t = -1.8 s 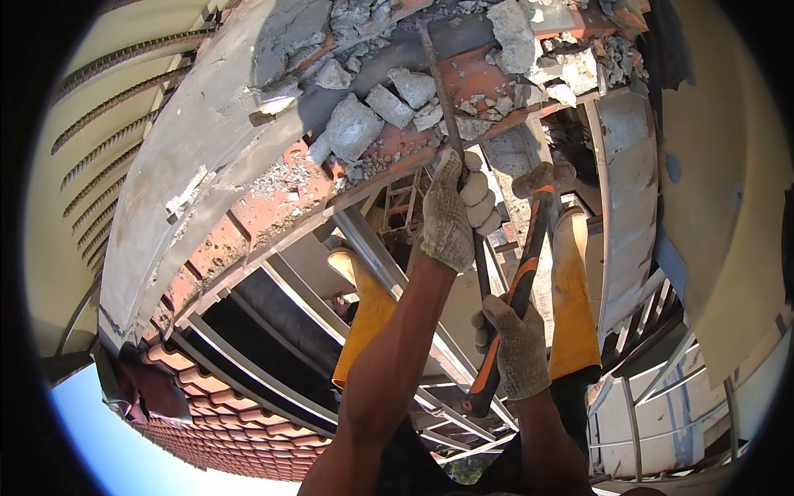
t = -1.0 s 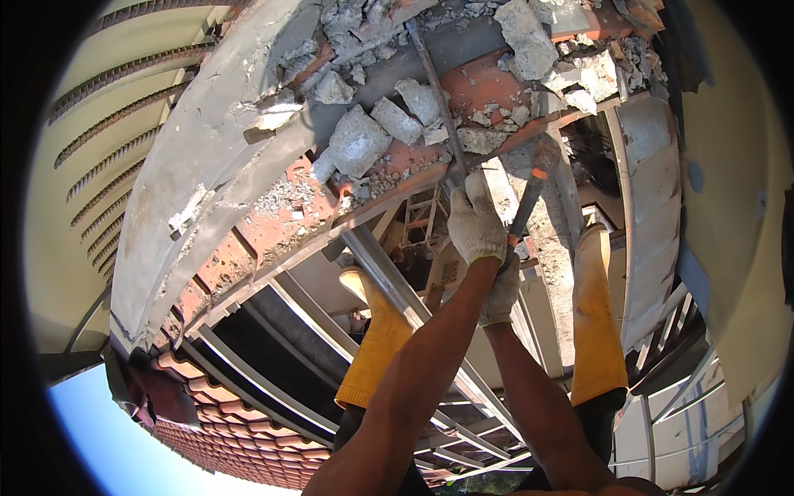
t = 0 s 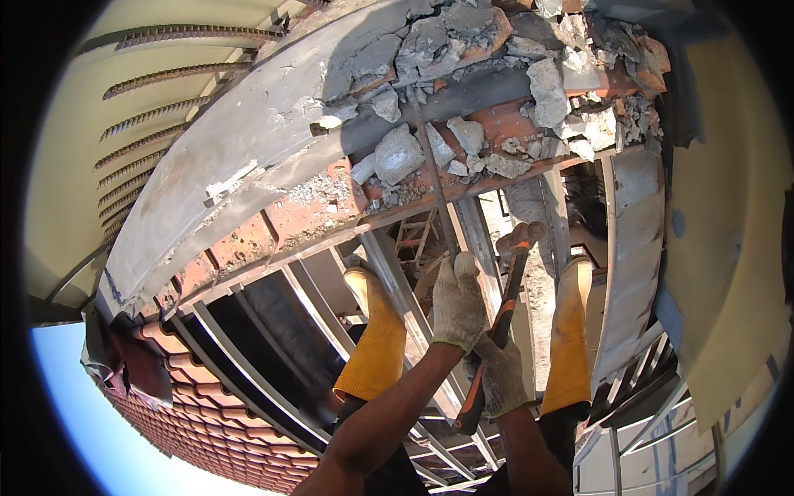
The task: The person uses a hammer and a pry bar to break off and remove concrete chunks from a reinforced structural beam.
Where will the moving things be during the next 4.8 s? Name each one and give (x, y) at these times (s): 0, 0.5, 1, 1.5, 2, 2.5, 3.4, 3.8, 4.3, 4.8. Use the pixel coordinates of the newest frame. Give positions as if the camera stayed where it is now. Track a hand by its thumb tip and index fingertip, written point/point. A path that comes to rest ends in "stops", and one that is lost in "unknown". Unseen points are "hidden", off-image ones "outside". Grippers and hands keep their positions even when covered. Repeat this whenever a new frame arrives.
orange and black handled hammer: (504, 316) (518, 340) (475, 330) (514, 358) (497, 327) (548, 366) (563, 362) (509, 259) (567, 352) (557, 336)
long steel pry bar: (449, 236) (464, 253) (426, 237) (449, 249) (449, 232) (501, 263) (575, 235) (456, 158) (475, 259) (492, 233)
large flat concrete chunk with tile residue: (444, 43) (444, 43) (434, 43) (440, 47) (477, 59) (493, 64) (512, 101) stops
left hand: (480, 262)/(476, 267) (485, 294)/(485, 276) (442, 276)/(440, 257) (474, 278)/(473, 258) (459, 233)/(462, 237) (516, 285)/(511, 269) (580, 253)/(573, 243) (477, 149)/(474, 155) (478, 271)/(505, 295) (488, 244)/(510, 272)
right hand: (477, 332)/(476, 333) (498, 357)/(494, 365) (450, 344)/(448, 351) (481, 377)/(484, 380) (470, 344)/(471, 346) (516, 385)/(518, 386) (547, 373)/(541, 375) (486, 267)/(485, 267) (531, 382)/(538, 381) (517, 370)/(526, 372)

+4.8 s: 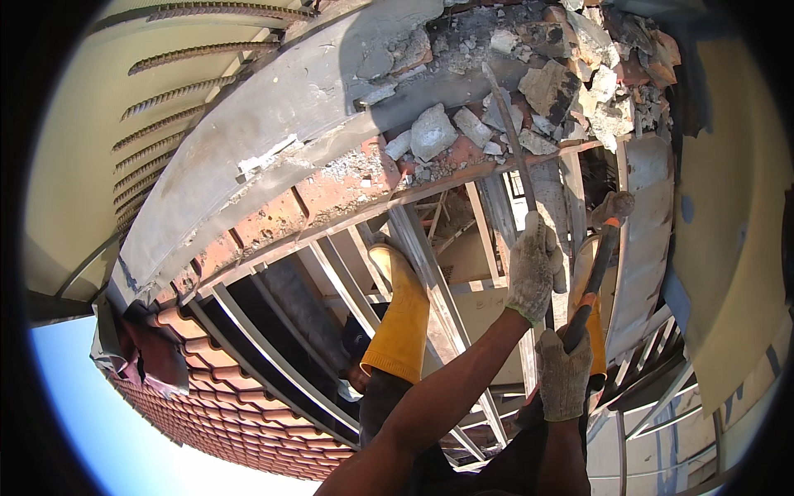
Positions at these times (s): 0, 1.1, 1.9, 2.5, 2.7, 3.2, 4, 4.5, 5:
orange and black handled hammer: (586, 304) (603, 393) (533, 360) (582, 336) (619, 348) hidden hidden hidden (509, 152)
long steel pry bar: (531, 205) (504, 201) (492, 177) (483, 176) (508, 232) (349, 373) (353, 391) (348, 390) (346, 383)
left hand: (527, 214)/(546, 241) (467, 172)/(503, 201) (481, 176)/(515, 195) (480, 176)/(502, 189) (507, 227)/(527, 252) (359, 383)/(367, 400) (360, 399)/(370, 421) (349, 404)/(368, 416) (349, 397)/(378, 407)
right hand: (550, 334)/(556, 338) (587, 396)/(583, 398) (500, 378)/(512, 378) (556, 362)/(565, 354) (589, 380)/(601, 362) unknown

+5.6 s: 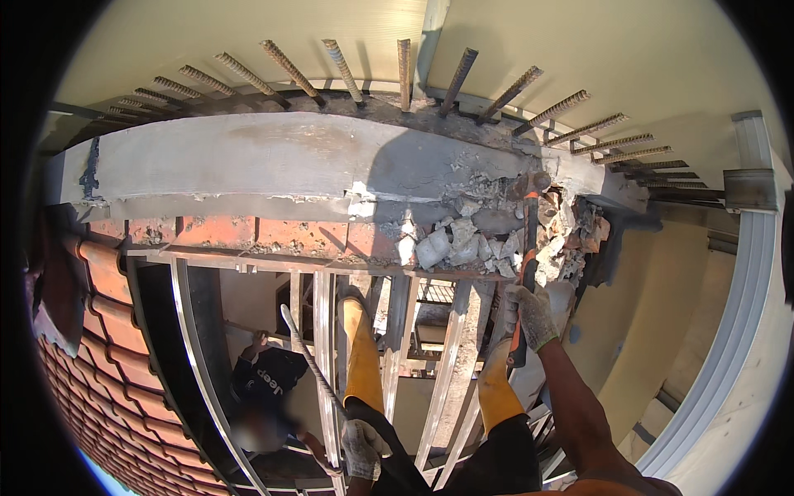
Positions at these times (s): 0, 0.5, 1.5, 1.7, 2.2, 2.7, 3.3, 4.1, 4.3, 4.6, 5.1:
orange and black handled hammer: (527, 263) (527, 235) (535, 393) (542, 381) (533, 372) (547, 404) (502, 396) (528, 415) (519, 395) (526, 411) (525, 407)
long steel pry bar: (341, 412) (355, 393) (522, 308) (480, 305) (488, 293) (491, 293) (476, 289) (495, 284) (495, 284) (489, 284) (489, 286)
left hand: (347, 423)/(367, 434) (370, 416)/(382, 420) (526, 318)/(518, 323) (493, 318)/(493, 313) (499, 299)/(492, 305) (496, 279)/(493, 287) (482, 279)/(479, 280) (502, 277)/(500, 280) (499, 273)/(499, 278) (495, 275)/(494, 278) (486, 276)/(489, 278)
right hand: (511, 289)/(515, 289) (508, 249)/(508, 253) (513, 406)/(515, 409) (517, 394)/(519, 397) (510, 382)/(511, 385) (536, 408)/(531, 405) (493, 404)/(490, 405) (519, 408)/(518, 412) (512, 402)/(508, 399) (517, 409)/(515, 414) (515, 407)/(513, 412)

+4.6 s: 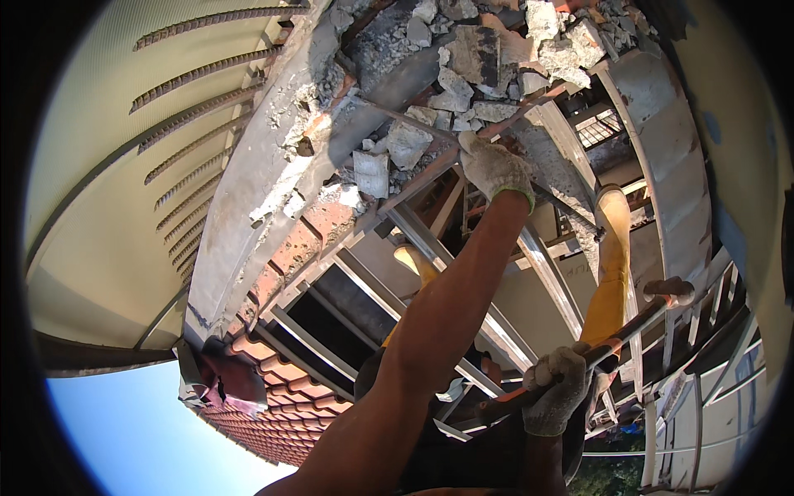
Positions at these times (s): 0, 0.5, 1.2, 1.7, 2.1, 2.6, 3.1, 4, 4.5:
orange and black handled hammer: (598, 351) (591, 345) (553, 307) (593, 252) (562, 202) (570, 183) (555, 178) (219, 227) (316, 136)
long steel pry bar: (478, 154) (496, 149) (467, 160) (466, 155) (461, 160) (466, 155) (465, 128) (401, 333) (422, 300)
left hand: (470, 139)/(484, 138) (476, 141)/(491, 138) (457, 147)/(478, 154) (465, 142)/(473, 150) (461, 153)/(485, 160) (484, 150)/(476, 148) (478, 132)/(485, 135) (400, 335)/(421, 339) (424, 310)/(445, 311)
right hand: (576, 351)/(575, 360) (562, 352)/(565, 358) (525, 340)/(533, 336) (566, 272)/(579, 264) (547, 227)/(565, 223) (550, 204)/(571, 187) (535, 191)/(542, 189) (256, 292)/(260, 261) (323, 163)/(342, 144)

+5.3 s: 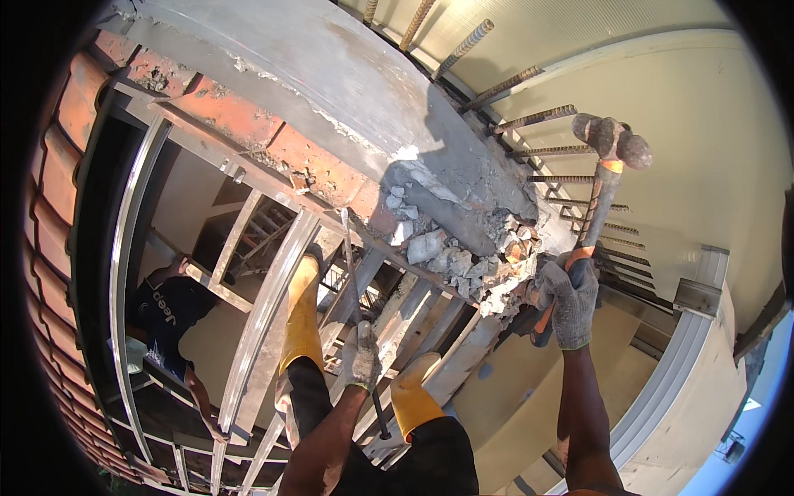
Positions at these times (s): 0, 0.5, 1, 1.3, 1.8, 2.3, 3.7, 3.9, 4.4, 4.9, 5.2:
orange and black handled hammer: (583, 248) (502, 262) (490, 244) (605, 259) (523, 267) (494, 245) (502, 254) (527, 208) (544, 259) (521, 280) (455, 226)
left hand: (364, 328)/(369, 335) (364, 328)/(372, 338) (370, 330)/(373, 336) (360, 328)/(368, 338) (360, 330)/(369, 343) (365, 330)/(369, 341) (357, 330)/(360, 338) (358, 333)/(363, 343) (371, 342)/(375, 357) (374, 340)/(379, 361) (367, 339)/(375, 350)
right hand: (548, 262)/(555, 264) (488, 281)/(492, 286) (482, 251)/(485, 255) (570, 277)/(572, 274) (508, 288)/(511, 291) (480, 262)/(486, 269) (502, 282)/(509, 276) (507, 239)/(512, 235) (532, 277)/(527, 280) (520, 286)/(517, 310) (480, 256)/(482, 243)

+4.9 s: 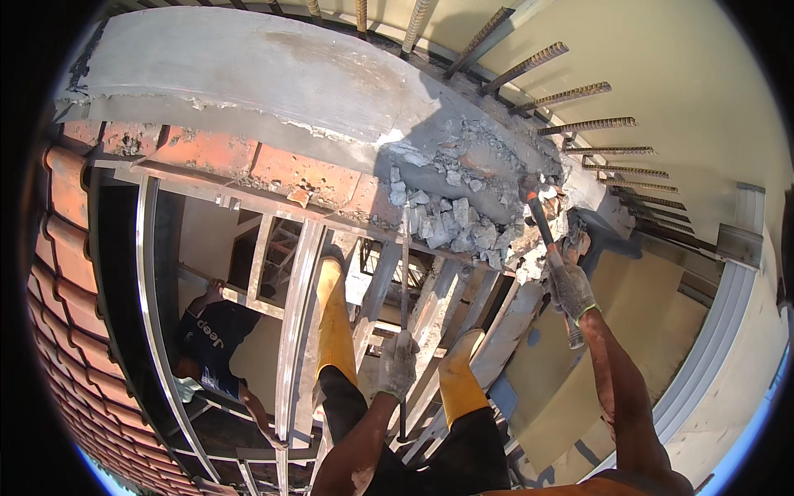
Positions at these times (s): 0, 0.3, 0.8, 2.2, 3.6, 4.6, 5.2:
orange and black handled hammer: (550, 248) (459, 207) (459, 189) (677, 398) hidden (657, 378) (539, 431)
long steel pry bar: (404, 325) (397, 324) (397, 326) (546, 249) (553, 162) (564, 167) (402, 65)
left hand: (403, 334)/(412, 354) (397, 334)/(408, 343) (398, 331)/(404, 349) (528, 205)/(545, 220) (560, 162)/(556, 167) (600, 172)/(589, 158) outside/(324, 19)
right hand: (549, 255)/(550, 280) (491, 237)/(495, 219) (490, 231)/(489, 222) (648, 424)/(645, 411) unknown

